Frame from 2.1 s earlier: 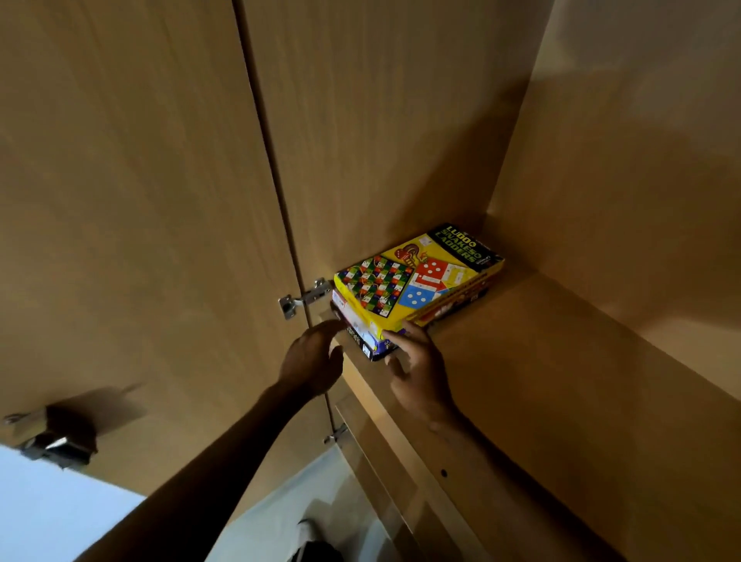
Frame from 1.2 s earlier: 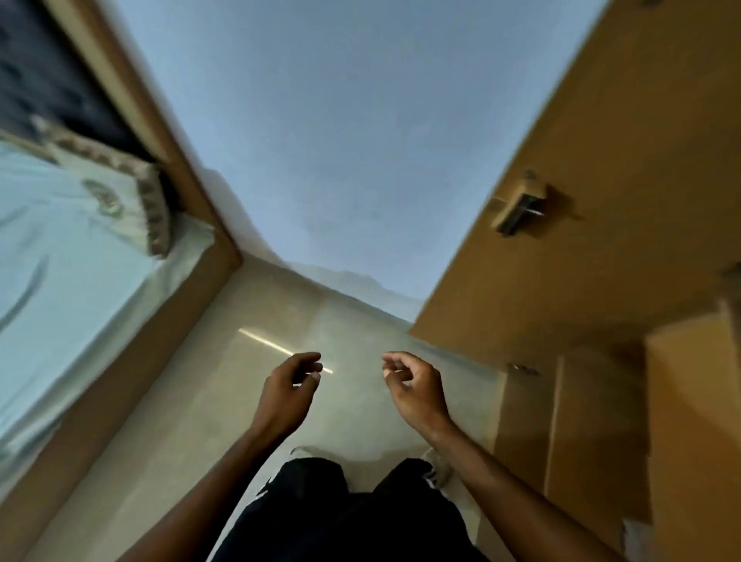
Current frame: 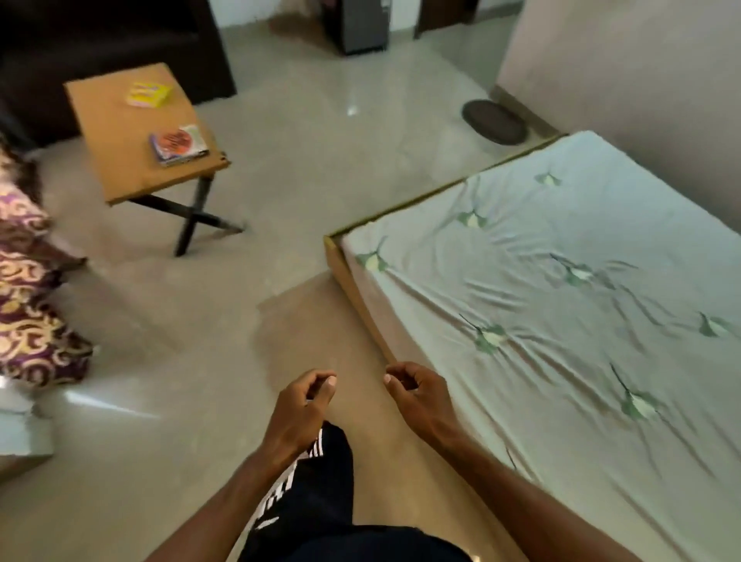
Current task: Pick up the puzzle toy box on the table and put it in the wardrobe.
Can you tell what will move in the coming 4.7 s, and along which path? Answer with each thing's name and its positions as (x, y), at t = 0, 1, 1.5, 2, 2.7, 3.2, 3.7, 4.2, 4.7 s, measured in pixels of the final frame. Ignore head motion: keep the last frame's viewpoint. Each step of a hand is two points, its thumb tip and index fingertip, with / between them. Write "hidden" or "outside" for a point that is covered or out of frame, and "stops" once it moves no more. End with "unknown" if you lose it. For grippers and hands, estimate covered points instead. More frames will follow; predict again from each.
Brainvita puzzle box: (178, 144) (178, 144) (178, 144) (183, 138) (173, 131) (148, 109) (104, 172) (113, 338) outside
left hand: (334, 380)/(341, 375) (131, 112)/(137, 113) (137, 108)/(141, 110) (159, 128)/(162, 131) (152, 126)/(154, 129) (133, 111)/(127, 111) (124, 181)/(88, 186) (174, 333)/(148, 369) outside
right hand: (386, 377)/(385, 371) (172, 103)/(173, 106) (163, 105)/(163, 108) (185, 135)/(184, 134) (187, 129)/(192, 129) (169, 100)/(172, 102) (130, 150)/(117, 151) (116, 298)/(87, 312) outside

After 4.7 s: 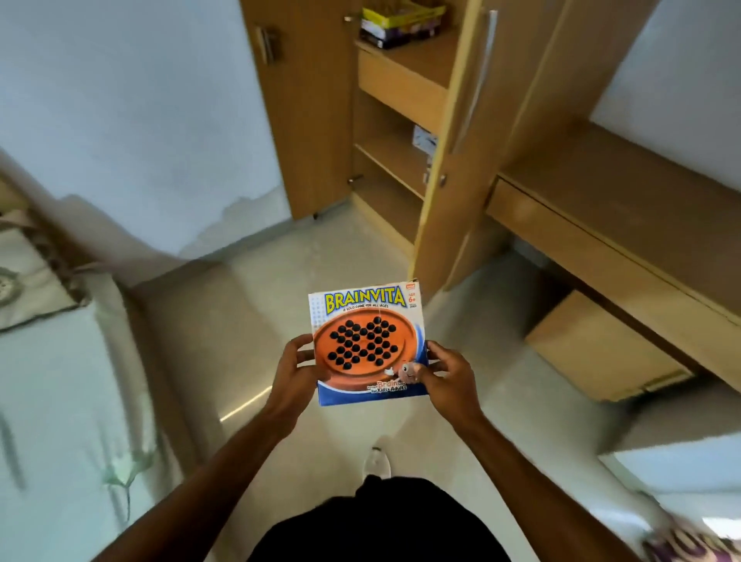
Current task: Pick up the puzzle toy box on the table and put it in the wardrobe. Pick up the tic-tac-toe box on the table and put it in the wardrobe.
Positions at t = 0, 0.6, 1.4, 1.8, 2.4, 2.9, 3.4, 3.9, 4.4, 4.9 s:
Brainvita puzzle box: (368, 343) (267, 187) (368, 46) (400, 8) outside outside outside hidden hidden hidden
left hand: (327, 377)/(320, 342) (238, 205)/(230, 190) (348, 57)/(346, 44) (393, 15)/(381, 7) outside outside (341, 61)/(339, 59) (238, 127)/(233, 126) (156, 249)/(143, 255) (194, 461)/(186, 481)
right hand: (410, 365)/(418, 347) (308, 202)/(314, 196) (391, 69)/(397, 67) (420, 30)/(424, 30) (416, 5)/(419, 2) (406, 7)/(411, 2) (369, 53)/(366, 52) (261, 106)/(253, 108) (143, 217)/(129, 226) (108, 458)/(94, 488)

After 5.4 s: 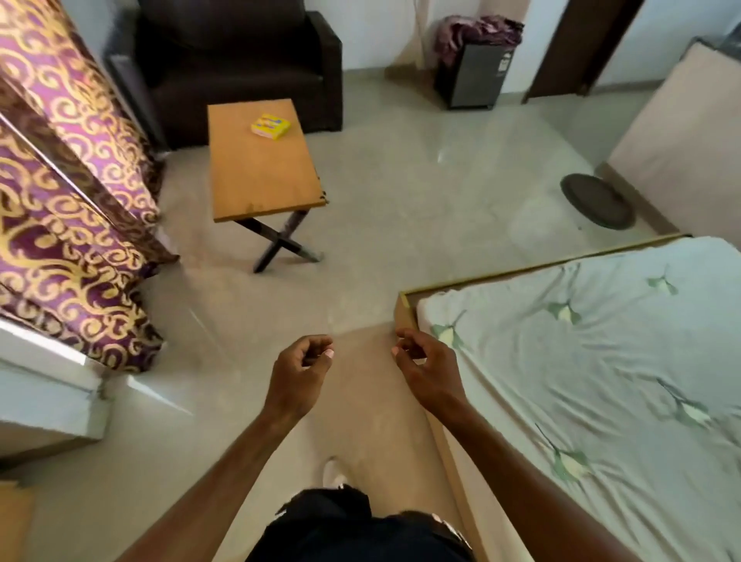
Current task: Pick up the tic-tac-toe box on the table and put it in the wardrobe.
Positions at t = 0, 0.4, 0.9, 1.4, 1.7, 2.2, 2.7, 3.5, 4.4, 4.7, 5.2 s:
small yellow tic-tac-toe box: (270, 126) (270, 126) (270, 126) (270, 126) (270, 126) (270, 124) (271, 123) (310, 120) (304, 232) (320, 320) outside
left hand: (331, 354)/(334, 345) (284, 213)/(286, 206) (271, 116)/(272, 112) (260, 76)/(261, 74) (255, 80)/(255, 80) (262, 111)/(249, 111) (263, 107)/(259, 117) (325, 102)/(315, 114) (329, 208)/(328, 224) (348, 288)/(346, 305) outside
right hand: (396, 348)/(396, 330) (330, 202)/(330, 195) (301, 106)/(301, 105) (281, 67)/(282, 68) (270, 75)/(271, 79) (277, 116)/(272, 119) (279, 113)/(272, 113) (319, 104)/(309, 104) (302, 196)/(291, 209) (312, 276)/(305, 302) (346, 560)/outside

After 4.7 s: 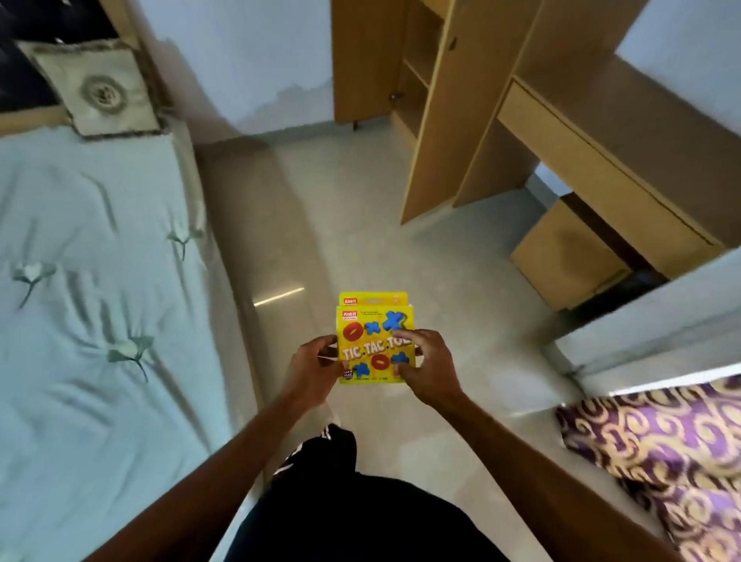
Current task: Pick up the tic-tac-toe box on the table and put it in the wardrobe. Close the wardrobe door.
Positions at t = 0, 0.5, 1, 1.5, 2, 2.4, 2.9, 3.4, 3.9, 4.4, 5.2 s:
small yellow tic-tac-toe box: (375, 338) (307, 174) (293, 71) (325, 11) outside outside outside outside stops
left hand: (350, 365)/(348, 345) (281, 183)/(279, 154) (270, 70)/(269, 47) (301, 1)/outside outside outside outside outside outside outside outside
right hand: (397, 373)/(395, 336) (322, 183)/(318, 159) (302, 74)/(301, 53) (327, 10)/outside outside outside outside outside outside outside outside

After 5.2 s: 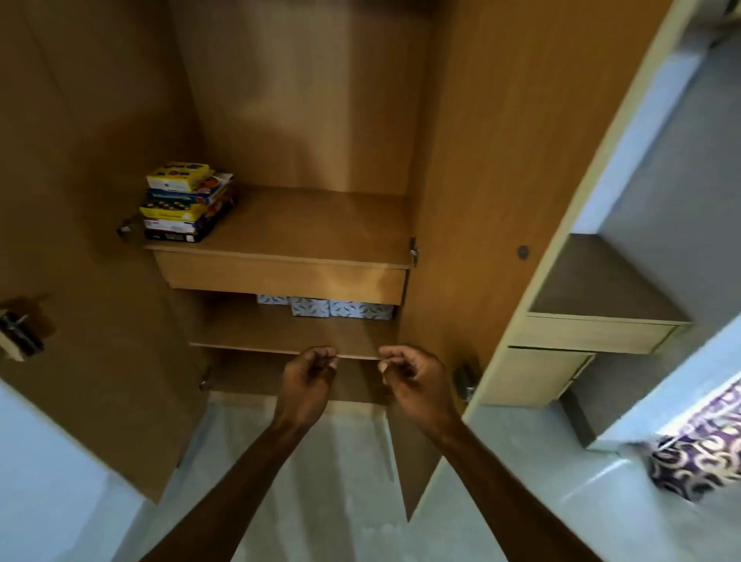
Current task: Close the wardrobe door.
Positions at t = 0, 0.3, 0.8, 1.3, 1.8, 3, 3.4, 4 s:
right wooden wardrobe door: (509, 220) (509, 220) (502, 215) (369, 182) (341, 133) (272, 234) stops
left wooden wardrobe door: (81, 255) (81, 255) (81, 255) (81, 255) (81, 255) (81, 255) (81, 255) outside
left hand: (336, 366)/(340, 354) (443, 362)/(450, 343) (487, 352)/(488, 309) (299, 305)/(304, 271) (248, 222)/(252, 193) (175, 265)/(178, 251) outside outside
right hand: (381, 367)/(377, 351) (522, 362)/(517, 348) (502, 324)/(496, 302) (325, 286)/(323, 281) (261, 214)/(265, 215) (223, 255)/(216, 245) (38, 285)/(35, 276) outside

